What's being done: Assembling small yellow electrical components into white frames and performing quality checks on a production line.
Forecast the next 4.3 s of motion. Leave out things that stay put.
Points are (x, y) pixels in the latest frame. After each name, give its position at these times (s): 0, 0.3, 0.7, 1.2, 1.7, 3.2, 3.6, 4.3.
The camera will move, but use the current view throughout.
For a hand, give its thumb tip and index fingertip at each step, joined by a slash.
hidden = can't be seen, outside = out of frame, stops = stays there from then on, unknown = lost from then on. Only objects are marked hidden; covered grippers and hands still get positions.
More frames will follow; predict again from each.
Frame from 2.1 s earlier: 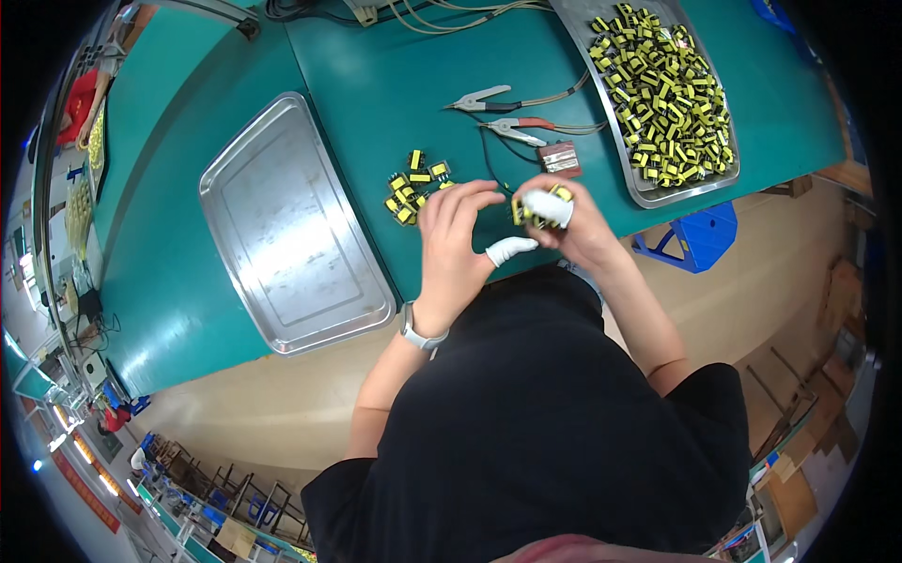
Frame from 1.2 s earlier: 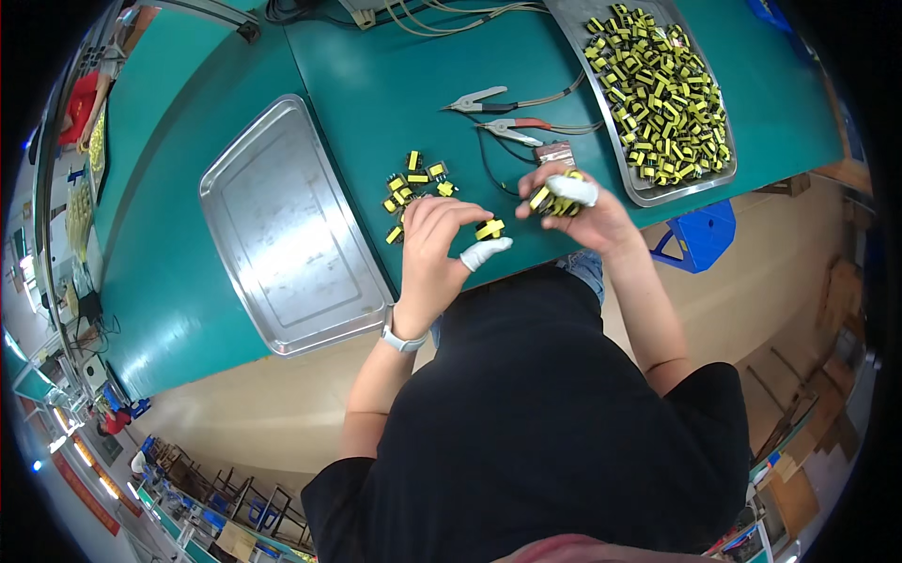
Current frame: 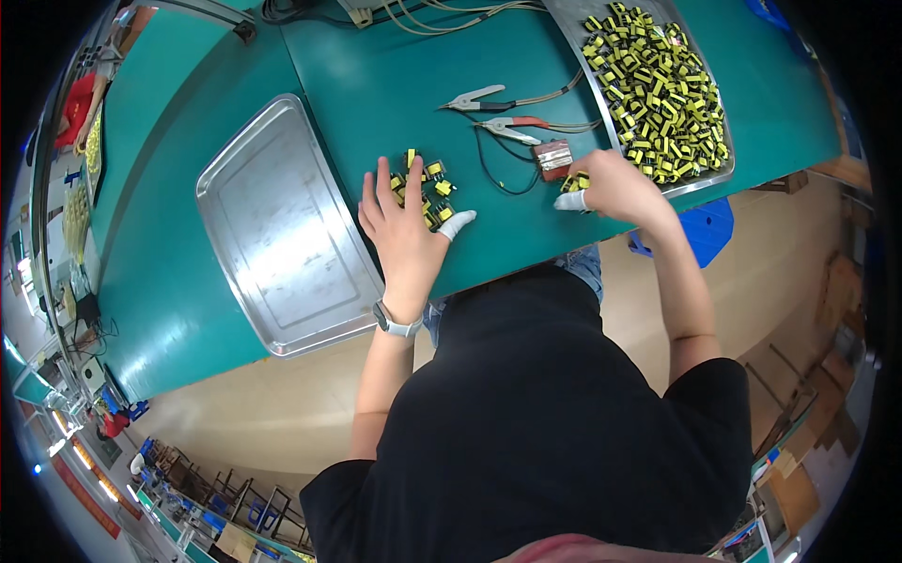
handful of yellow components: (576, 184) (584, 161) (583, 151) (615, 72) hidden hidden hidden hidden
left hand: (466, 212)/(422, 163) (464, 203)/(425, 158) (454, 202)/(430, 157) (456, 196)/(450, 149) (436, 231)/(474, 200) (496, 227)/(502, 204) (509, 226)/(504, 205) (471, 210)/(474, 182)
right hand: (558, 206)/(567, 182) (580, 187)/(582, 152) (577, 178)/(577, 148) (602, 87)/(602, 66) (646, 52)/(638, 16) (584, 170)/(574, 144) (575, 182)/(563, 157) (583, 173)/(572, 157)

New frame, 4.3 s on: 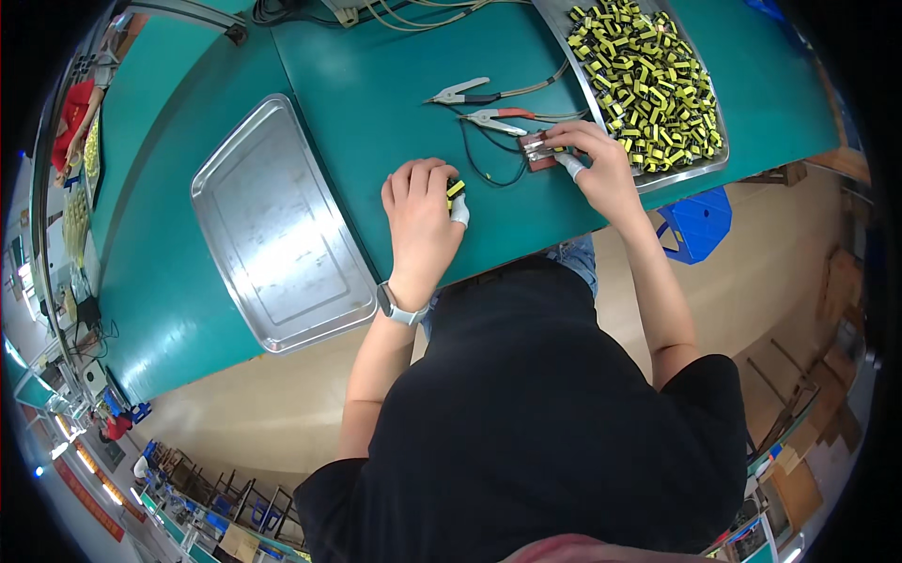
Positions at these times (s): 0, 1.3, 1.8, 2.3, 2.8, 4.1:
handful of yellow components: (562, 149) (552, 156) (559, 160) (497, 204) (578, 143) (557, 149)
left hand: (452, 202)/(453, 174) (451, 218)/(449, 199) (465, 230)/(452, 200) (485, 222)/(477, 178) (446, 192)/(448, 163) (446, 203)/(415, 170)
right hand: (564, 160)/(552, 144) (568, 166)/(543, 149) (556, 164)/(537, 151) (488, 197)/(477, 189) (553, 137)/(559, 129) (543, 161)/(537, 139)

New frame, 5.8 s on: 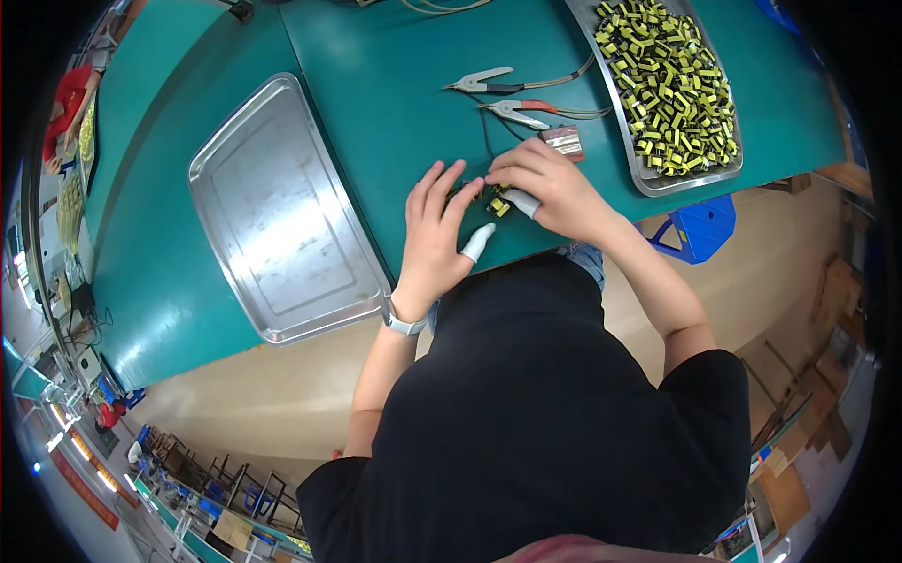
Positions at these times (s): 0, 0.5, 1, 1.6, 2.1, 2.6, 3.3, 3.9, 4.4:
handful of yellow components: (503, 194) (587, 138) (582, 146) (583, 148) (558, 170) (600, 146) (580, 158) (596, 156) (554, 197)
left hand: (480, 227)/(482, 184) (509, 220)/(523, 200) (514, 217)/(517, 189) (515, 222)/(512, 193) (511, 219)/(513, 172) (489, 211)/(490, 179) (485, 220)/(487, 180) (468, 214)/(469, 191) (491, 223)/(490, 190)
right hand: (523, 196)/(494, 178) (587, 131)/(586, 125) (585, 142)/(580, 134) (580, 142)/(573, 137) (562, 164)/(553, 152) (587, 137)/(580, 131) (547, 159)/(545, 153) (615, 147)/(588, 137) (547, 182)/(530, 173)

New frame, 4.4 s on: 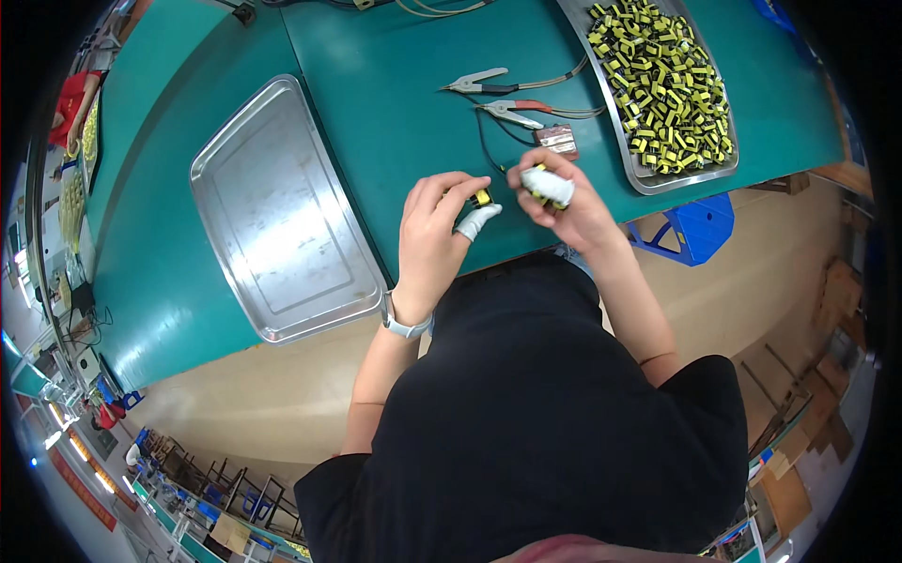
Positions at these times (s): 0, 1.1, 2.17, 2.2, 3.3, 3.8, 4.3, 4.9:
handful of yellow components: (545, 189) (577, 151) (586, 142) (586, 142) (515, 200) (587, 137) (570, 152) (493, 205)
left hand: (484, 215)/(482, 182) (476, 195)/(467, 168) (454, 206)/(444, 178) (454, 206)/(446, 179) (515, 228)/(492, 194) (450, 230)/(442, 202) (445, 225)/(435, 196) (467, 222)/(458, 201)
right hand: (538, 173)/(522, 166) (573, 135)/(557, 131) (557, 143)/(566, 134) (557, 144)/(567, 133) (508, 196)/(490, 187) (559, 141)/(568, 139) (562, 141)/(546, 134) (494, 191)/(465, 188)

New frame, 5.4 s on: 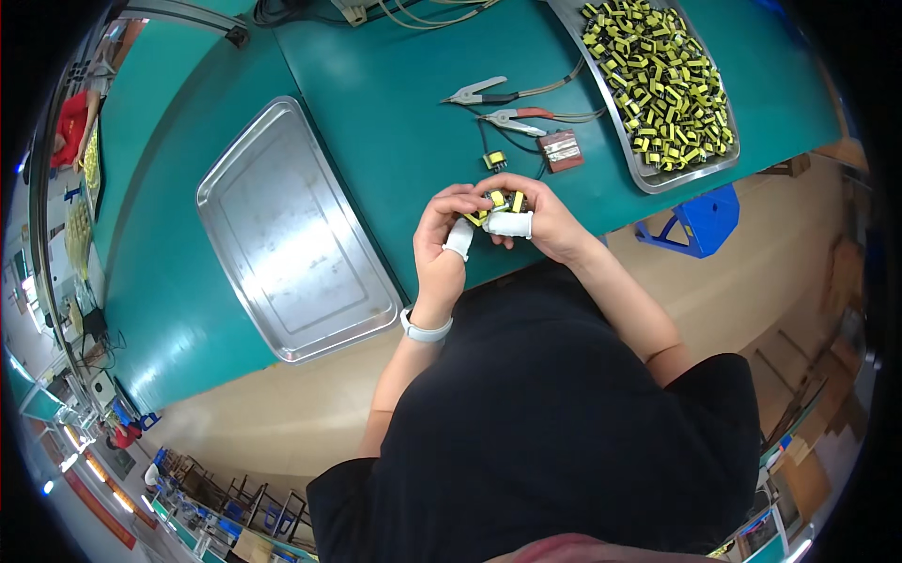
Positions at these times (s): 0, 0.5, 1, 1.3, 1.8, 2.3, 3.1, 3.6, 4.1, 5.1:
empty metal tray: (296, 232) (296, 232) (296, 232) (296, 232) (296, 232) (286, 258) (243, 495) hidden hidden hidden
handful of yellow components: (503, 210) (597, 148) (603, 145) (572, 170) (667, 73) hidden hidden hidden hidden hidden
small yellow and black component: (495, 160) (502, 153) (508, 156) (562, 171) hidden hidden hidden hidden hidden hidden
left hand: (469, 226)/(470, 210) (504, 181)/(500, 151) (504, 170)/(499, 149) (551, 189)/(554, 169) (481, 229)/(474, 209) (329, 376)/(299, 420) outside unknown
right hand: (489, 221)/(475, 199) (588, 160)/(581, 134) (593, 157)/(588, 132) (583, 151)/(555, 136) (656, 63)/(648, 41) (698, 59)/(710, 46) (556, 9)/outside (729, 74)/(744, 66) (722, 67)/(731, 54) (702, 27)/(714, 29)

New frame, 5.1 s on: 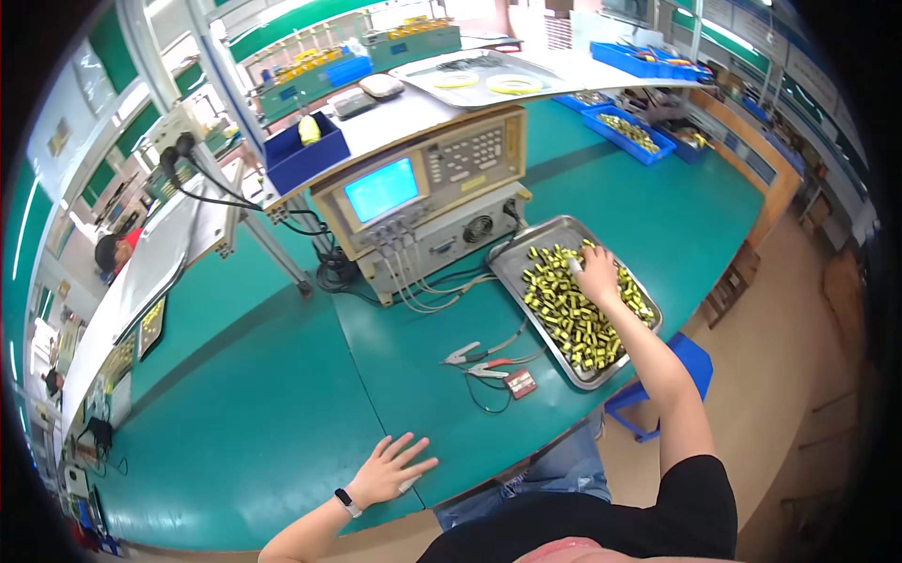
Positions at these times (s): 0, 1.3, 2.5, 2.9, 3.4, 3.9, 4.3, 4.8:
left hand: (413, 472)/(427, 449) (402, 466)/(413, 436) outside unknown
right hand: (572, 261)/(583, 253) (366, 527)/(370, 511) outside unknown

